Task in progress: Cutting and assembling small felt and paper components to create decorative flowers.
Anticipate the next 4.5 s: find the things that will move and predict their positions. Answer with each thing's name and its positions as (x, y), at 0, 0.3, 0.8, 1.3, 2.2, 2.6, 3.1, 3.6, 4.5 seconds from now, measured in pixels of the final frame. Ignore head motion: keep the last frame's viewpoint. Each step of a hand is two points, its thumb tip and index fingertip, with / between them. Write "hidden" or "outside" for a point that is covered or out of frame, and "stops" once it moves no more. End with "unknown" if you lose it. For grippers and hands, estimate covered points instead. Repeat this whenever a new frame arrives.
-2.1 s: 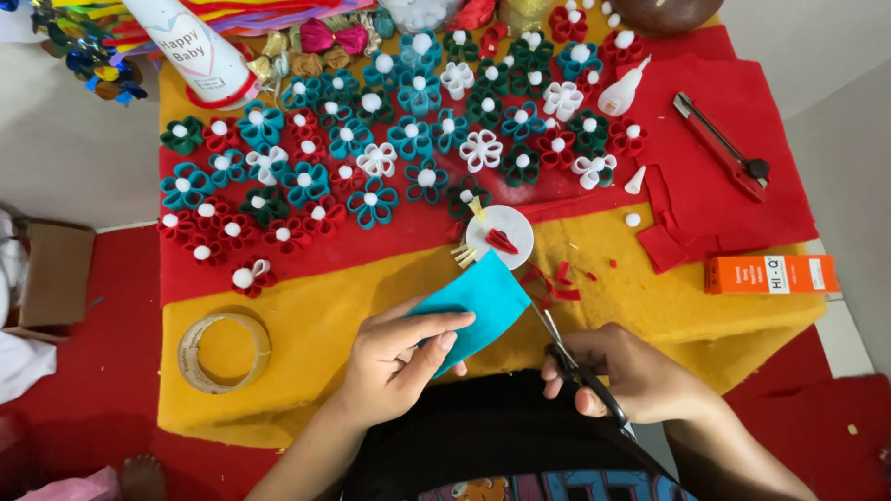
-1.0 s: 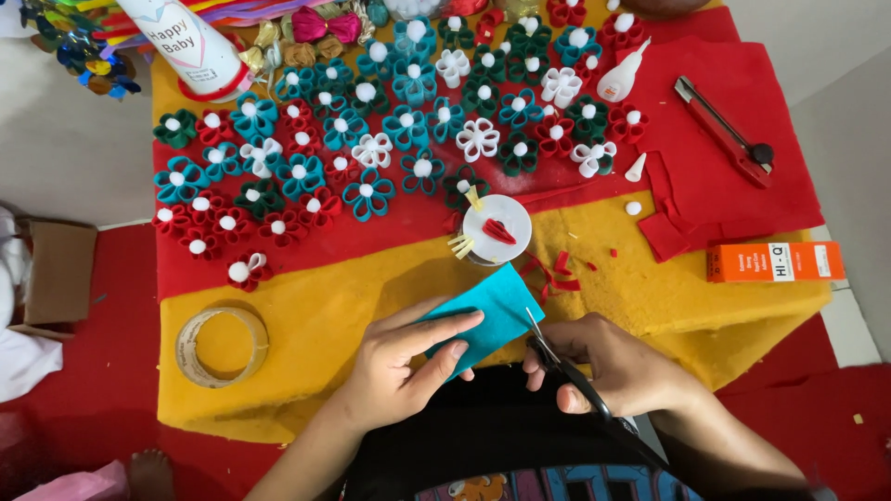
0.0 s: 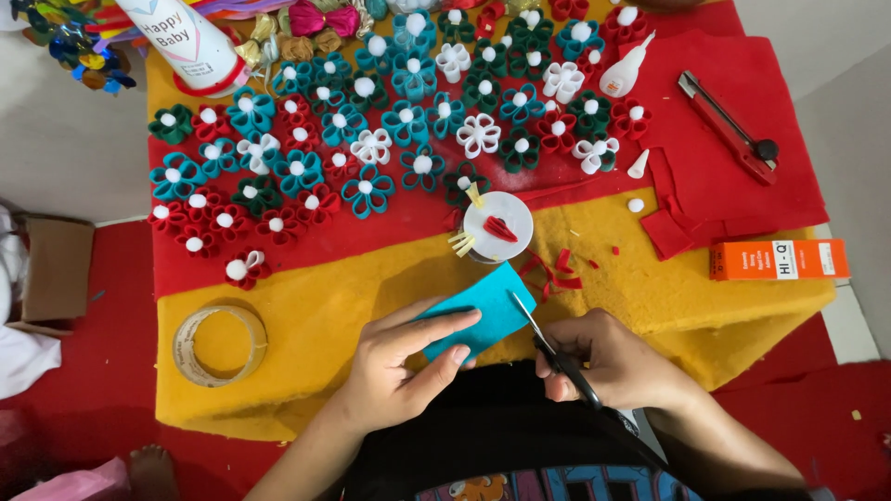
black-handled scissors: (555, 356) (555, 357) (560, 364) (554, 357) (551, 366) (548, 384) (544, 387) (538, 383) (533, 383)
teal felt sheet: (476, 315) (473, 315) (484, 317) (476, 316) (472, 327) (474, 342) (472, 361) stops
left hand: (464, 350)/(480, 318) (472, 342)/(481, 319) (479, 348)/(486, 320) (475, 347)/(480, 318) (459, 366)/(470, 352) (441, 371)/(461, 359) (474, 376)/(491, 362) (473, 367)/(497, 358) (476, 374)/(500, 365)
right hand: (550, 387)/(543, 381) (551, 390)/(544, 383) (551, 397)/(535, 377) (544, 385)/(539, 380) (548, 402)/(544, 391) (536, 424)/(545, 407) (536, 432)/(543, 411) (527, 419)/(536, 406) (529, 421)/(526, 404)

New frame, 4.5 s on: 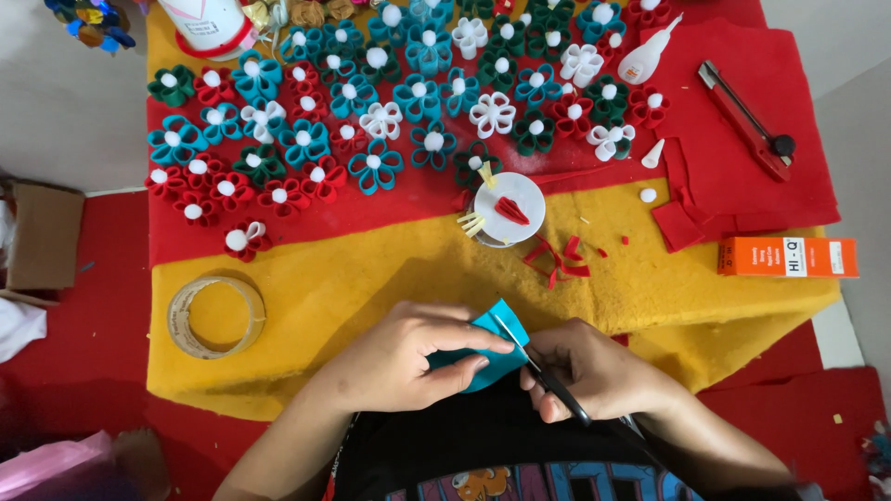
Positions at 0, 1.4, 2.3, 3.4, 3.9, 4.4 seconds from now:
black-handled scissors: (540, 370) (536, 365) (537, 348) (568, 316) (541, 339) (503, 372)
teal felt sheet: (480, 348) (468, 353) (453, 354) hidden (369, 298) (369, 298)
narrow teal felt strip: hidden hidden (479, 305) (454, 281) (501, 313) (493, 321)
left hand: (485, 358)/(510, 349) (481, 359)/(502, 347) (460, 351)/(482, 345) (446, 285)/(439, 288) (469, 315)/(472, 305) (485, 308)/(479, 282)
right hand: (537, 407)/(530, 391) (534, 401)/(532, 387) (530, 386)/(538, 380) (574, 343)/(581, 320) (532, 326)/(531, 285) (519, 347)/(503, 342)

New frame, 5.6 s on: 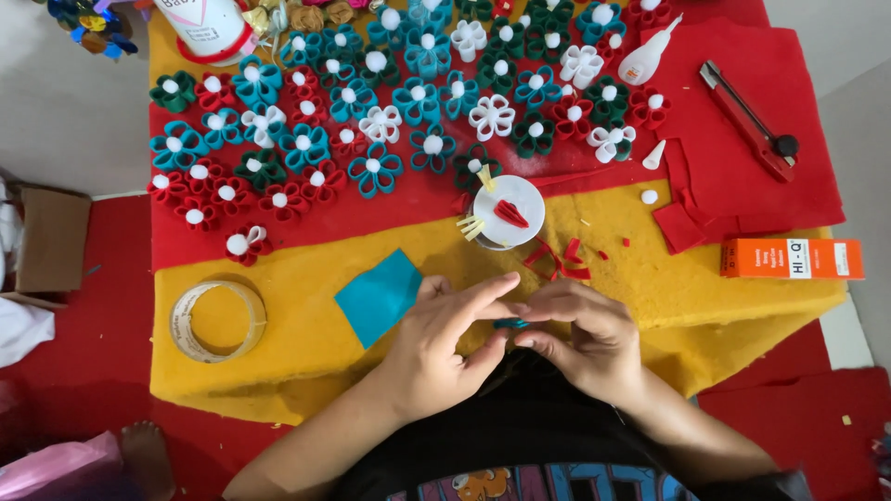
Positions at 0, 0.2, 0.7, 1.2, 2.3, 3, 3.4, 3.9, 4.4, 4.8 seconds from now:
black-handled scissors: (505, 372) (505, 372) (505, 372) (505, 372) (512, 376) (589, 389) (595, 365) (580, 320) (647, 260) (645, 247)
narrow teal felt strip: (511, 324) (505, 325) (514, 249) (498, 263) (484, 296) (470, 296) (494, 311) (494, 315) (480, 300) (480, 300)
left hand: (507, 329)/(514, 280) (500, 324)/(511, 283) (465, 282)/(454, 239) (475, 294)/(468, 255) (476, 304)/(480, 283) (474, 303)/(464, 291) (493, 322)/(492, 307) (495, 321)/(489, 310) (413, 295)/(389, 258) (400, 304)/(385, 265)
right hand: (521, 342)/(524, 318) (516, 331)/(516, 314) (525, 257)/(528, 251) (513, 269)/(513, 263) (541, 387)/(529, 376) (618, 399)/(613, 388) (585, 404)/(597, 376) (564, 371)/(575, 311) (652, 299)/(678, 238) (605, 294)/(612, 267)

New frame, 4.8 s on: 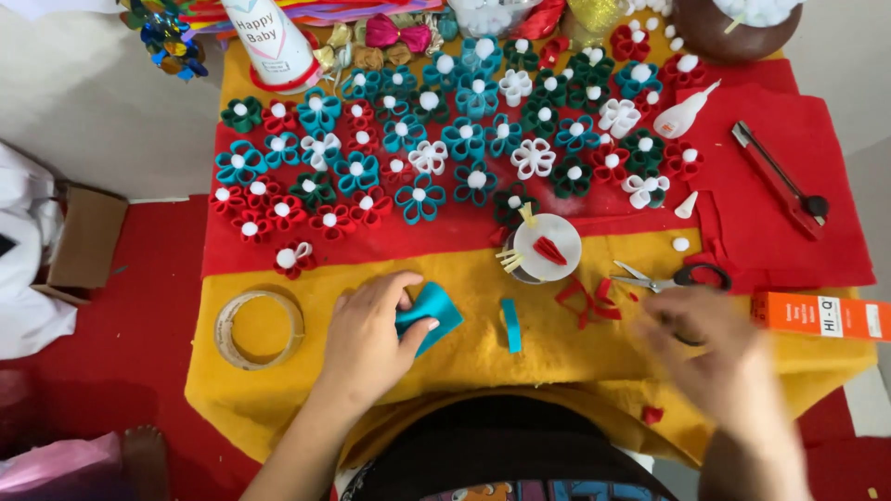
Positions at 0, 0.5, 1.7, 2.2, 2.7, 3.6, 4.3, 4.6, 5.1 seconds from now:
teal felt sheet: (429, 316) (490, 338) (535, 367) (536, 352) (537, 336) (521, 339) (514, 333) (516, 338) (497, 346)
narrow teal felt strip: (511, 326) (539, 322) (532, 349) (538, 336) (531, 322) (524, 324) (527, 312) (530, 316) (509, 312)
left hand: (431, 323)/(420, 284) (480, 338)/(491, 332) (531, 353)/(526, 319) (521, 337)/(518, 304) (523, 323)/(527, 317) (520, 324)/(520, 313) (501, 311)/(506, 315) (505, 317)/(511, 316) (494, 307)/(510, 277)
right hand: (634, 330)/(642, 304) (540, 338)/(544, 319) (545, 359)/(545, 348) (550, 352)/(551, 335) (553, 334)/(552, 327) (552, 333)/(547, 329) (634, 323)/(639, 317) (671, 339)/(682, 283) (691, 322)/(712, 289)

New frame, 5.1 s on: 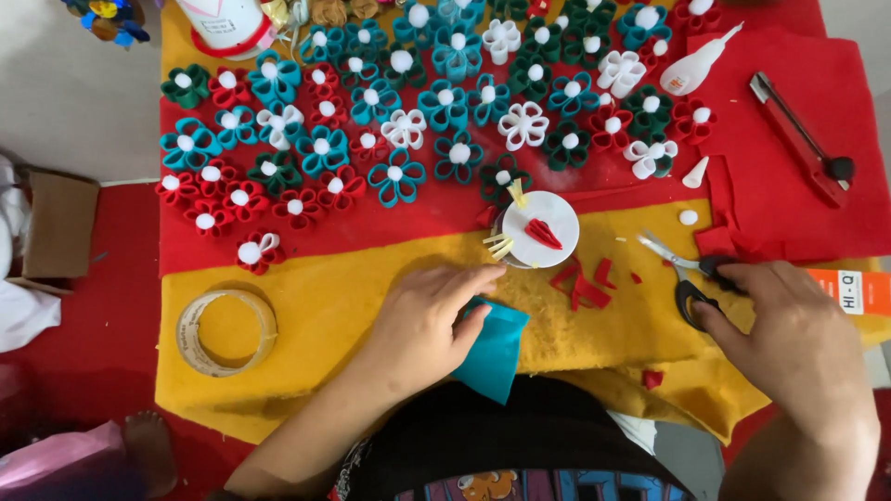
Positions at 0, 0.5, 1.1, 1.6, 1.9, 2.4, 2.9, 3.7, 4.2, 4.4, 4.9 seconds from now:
black-handled scissors: (689, 274) (714, 325) (604, 366) (607, 374) (593, 397) (581, 400) (580, 402) (576, 396) stops
teal felt sheet: (491, 351) (487, 348) (491, 348) (493, 332) (489, 329) (490, 355) (497, 347) (495, 358) stops
narrow teal felt strip: (504, 310) (497, 311) (500, 313) (512, 301) (506, 287) (519, 321) (520, 321) (515, 334) stops
left hand: (486, 306)/(503, 273) (454, 348)/(423, 338) (481, 350)/(455, 333) (470, 318)/(481, 315) (473, 320)/(480, 316) (492, 349)/(501, 336) (508, 361)/(513, 342) (503, 369)/(520, 361) (508, 371)/(528, 358) stops
right hand: (701, 308)/(725, 271) (727, 356)/(736, 310) (594, 401)/(616, 397) (596, 411)/(620, 406) (582, 421)/(603, 426) (583, 436)/(578, 422) (586, 437)/(560, 419) (586, 428)/(552, 413) (584, 428)/(557, 410) (584, 430)/(559, 411) (573, 423)/(575, 415)

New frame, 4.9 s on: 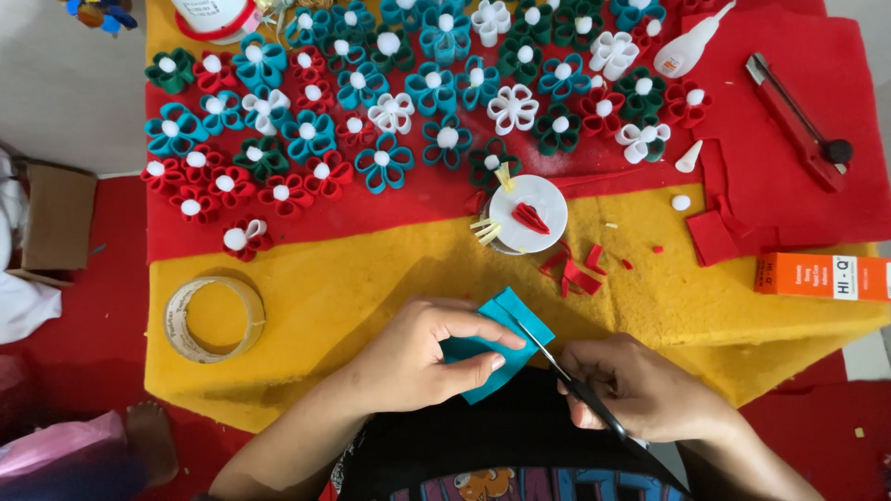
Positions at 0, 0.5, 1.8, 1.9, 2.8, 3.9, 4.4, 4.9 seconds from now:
teal felt sheet: (490, 348) (494, 348) (502, 356) (502, 356) (505, 364) (507, 377) stops
narrow teal felt strip: (507, 324) (509, 324) (517, 333) stops
left hand: (501, 358)/(521, 346) (502, 358)/(522, 346) (511, 369)/(529, 356) (509, 368)/(529, 355) (515, 377)/(534, 362) (514, 389)/(542, 369) stops
right hand: (564, 411)/(567, 403) (574, 415)/(575, 407) (578, 416)/(586, 407) (579, 418)/(586, 406) (578, 417)/(567, 407) stops

